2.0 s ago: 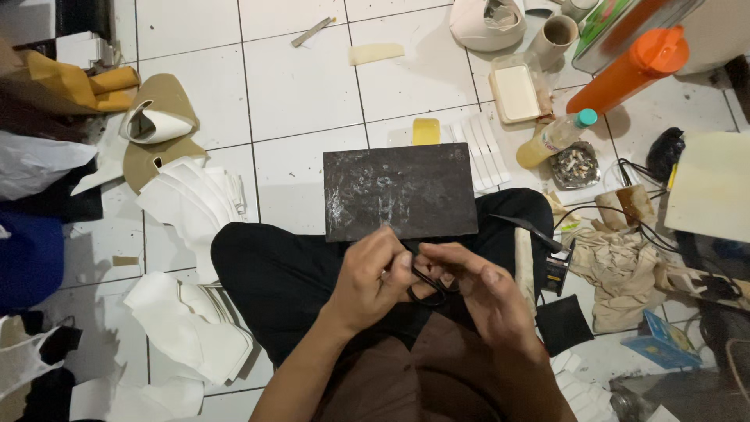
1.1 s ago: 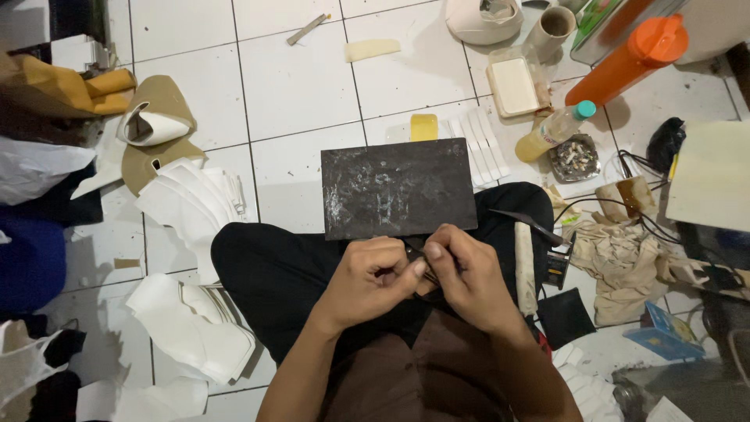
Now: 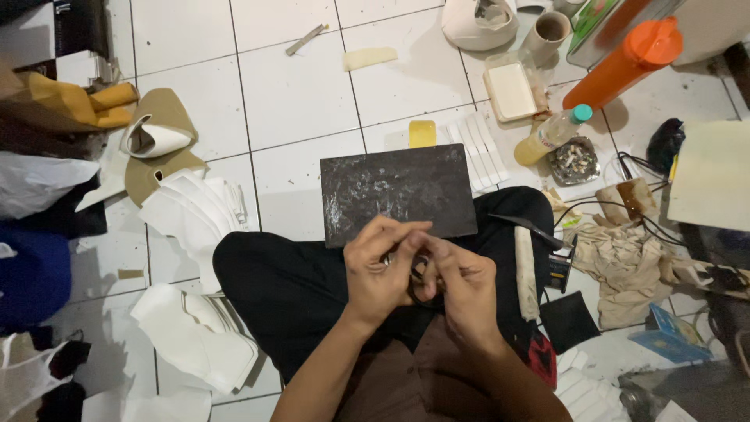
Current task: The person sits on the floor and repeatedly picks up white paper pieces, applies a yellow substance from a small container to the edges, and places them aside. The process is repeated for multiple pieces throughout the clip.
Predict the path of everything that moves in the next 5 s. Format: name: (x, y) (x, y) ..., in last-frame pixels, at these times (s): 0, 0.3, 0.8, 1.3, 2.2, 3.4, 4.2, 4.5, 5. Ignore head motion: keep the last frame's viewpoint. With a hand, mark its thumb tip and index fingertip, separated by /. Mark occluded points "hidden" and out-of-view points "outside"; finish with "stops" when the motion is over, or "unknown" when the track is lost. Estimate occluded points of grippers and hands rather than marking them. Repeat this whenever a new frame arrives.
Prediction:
left hand: (423, 236)/(428, 230) (397, 236)/(396, 204) (439, 278)/(411, 228) (435, 255)/(435, 261) (432, 262)/(424, 249) (322, 207)/(325, 225) (400, 249)/(402, 247) (393, 254)/(407, 261) (395, 253)/(390, 280)
right hand: (434, 247)/(408, 257) (480, 238)/(415, 235) (461, 239)/(429, 232) (447, 243)/(457, 235) (434, 245)/(456, 243) (432, 235)/(440, 243) (481, 257)/(412, 254) (498, 250)/(414, 265) (514, 226)/(419, 228)

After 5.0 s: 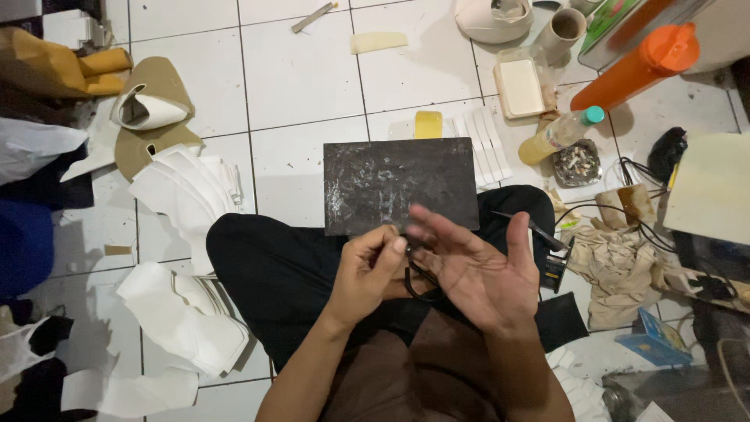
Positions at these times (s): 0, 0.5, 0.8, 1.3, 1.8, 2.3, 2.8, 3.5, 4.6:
stack of white cut pieces: (187, 199) (187, 199) (187, 199) (187, 199) (187, 199) (206, 185) (139, 169) (361, 190) (380, 188)
small tub of yellow glue: (428, 125) (428, 125) (428, 125) (428, 125) (428, 125) (428, 125) (428, 125) (428, 125) (444, 187)
left hand: (404, 245)/(397, 272) (439, 239)/(431, 236) (390, 207)/(419, 252) (415, 208)/(413, 176) (168, 175)/(143, 188) (224, 211)/(207, 220) (159, 190)/(113, 165) (372, 204)/(373, 183) (370, 146)/(362, 131)
right hand: (529, 226)/(432, 221) (494, 249)/(408, 214) (446, 257)/(403, 222) (455, 247)/(406, 214) (430, 248)/(433, 230) (440, 261)/(439, 250) (457, 250)/(452, 242) (433, 133)/(452, 151) (427, 210)/(474, 167)

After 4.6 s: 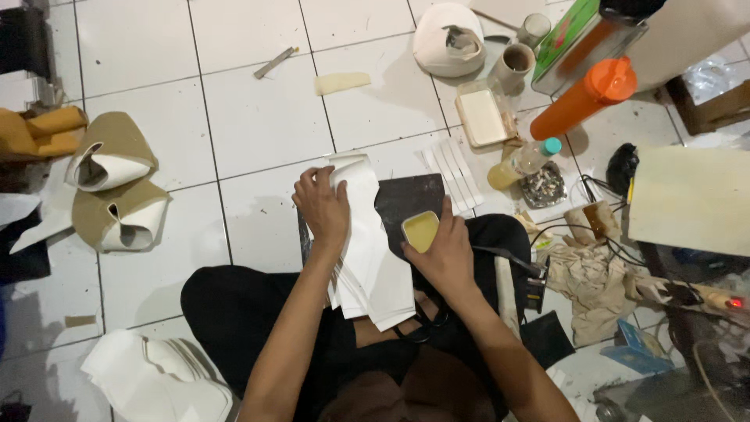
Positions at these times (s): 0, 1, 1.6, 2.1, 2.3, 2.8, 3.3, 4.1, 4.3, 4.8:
white shoe-shaped cut piece: hidden (337, 382) (362, 353) (384, 390) (385, 396) (383, 404) (383, 396) (344, 282) (351, 287) (362, 344)
left hand: (344, 191)/(334, 176) (367, 345)/(368, 339) (370, 319)/(371, 314) (414, 348)/(415, 347) (415, 354)/(416, 353) (416, 365)/(413, 365) (414, 351)/(409, 357) (255, 213)/(273, 199) (208, 241)/(261, 201) (404, 361)/(350, 276)
right hand: (406, 252)/(448, 205) (430, 268)/(433, 248) (440, 280)/(450, 269) (442, 357)/(422, 333) (441, 357)/(418, 335) (443, 350)/(419, 338) (467, 372)/(432, 371) (413, 401)/(489, 278) (455, 320)/(530, 255) (424, 335)/(479, 304)

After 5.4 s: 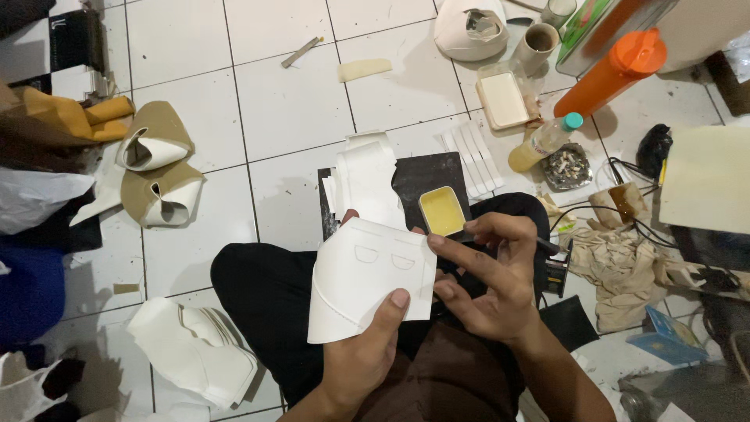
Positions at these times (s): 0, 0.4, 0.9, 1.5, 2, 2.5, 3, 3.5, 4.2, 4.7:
white shoe-shaped cut piece: (366, 279) (355, 269) (355, 255) (299, 68) (352, 79) (353, 92) stops
white shoe-shaped cut piece: hidden hidden hidden hidden hidden hidden (384, 214) (388, 229) (391, 325) (382, 339)
left hand: (405, 298)/(356, 231) (399, 291)/(357, 232) (389, 271)/(370, 230) (298, 76)/(306, 81) (359, 103)/(342, 110) (373, 181)/(350, 160) (362, 175)/(353, 169) (381, 201)/(378, 209) (417, 301)/(420, 301) (423, 313)/(426, 316)
right hand: (440, 288)/(441, 246) (439, 317)/(429, 269) (427, 362)/(423, 315) (532, 269)/(515, 250) (523, 241)/(517, 229) (425, 233)/(439, 215) (448, 257)/(456, 242) (462, 250)/(484, 248) (457, 301)/(442, 274) (442, 293)/(422, 280)

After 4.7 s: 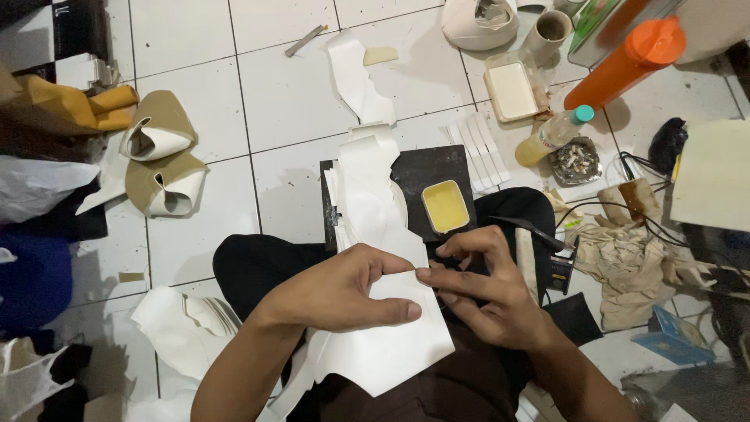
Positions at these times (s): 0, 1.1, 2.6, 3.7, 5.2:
white shoe-shaped cut piece: (381, 340) (389, 320) (346, 248) (366, 279) (349, 259)
left hand: (424, 315)/(427, 317) (417, 302)/(423, 303) (299, 177)/(305, 173) (395, 312)/(403, 245) (370, 272)/(343, 232)
right hand: (444, 293)/(423, 280) (459, 296)/(431, 290) (430, 358)/(471, 224) (435, 258)/(492, 215) (409, 284)/(401, 257)

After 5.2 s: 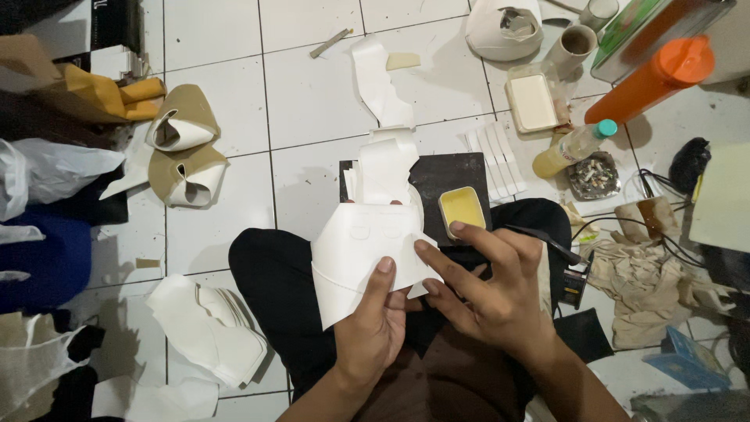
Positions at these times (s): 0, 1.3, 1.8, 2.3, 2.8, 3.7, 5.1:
white shoe-shaped cut piece: (366, 256) (434, 242) (381, 101) (388, 77) stops
white shoe-shaped cut piece: hidden hidden hidden hidden (397, 212) (393, 203) (418, 319)
left hand: (389, 269)/(362, 228) (415, 248)/(430, 224) (384, 118)/(386, 129) (391, 121)/(393, 121) (399, 200)/(360, 183) (372, 162)/(363, 155) (446, 282)/(446, 290)
right hand: (427, 281)/(422, 254) (449, 237)/(473, 134) (622, 125)/(684, 80) (561, 197)/(599, 163) (443, 235)/(456, 215) (466, 263)/(474, 238) (482, 273)/(458, 263)

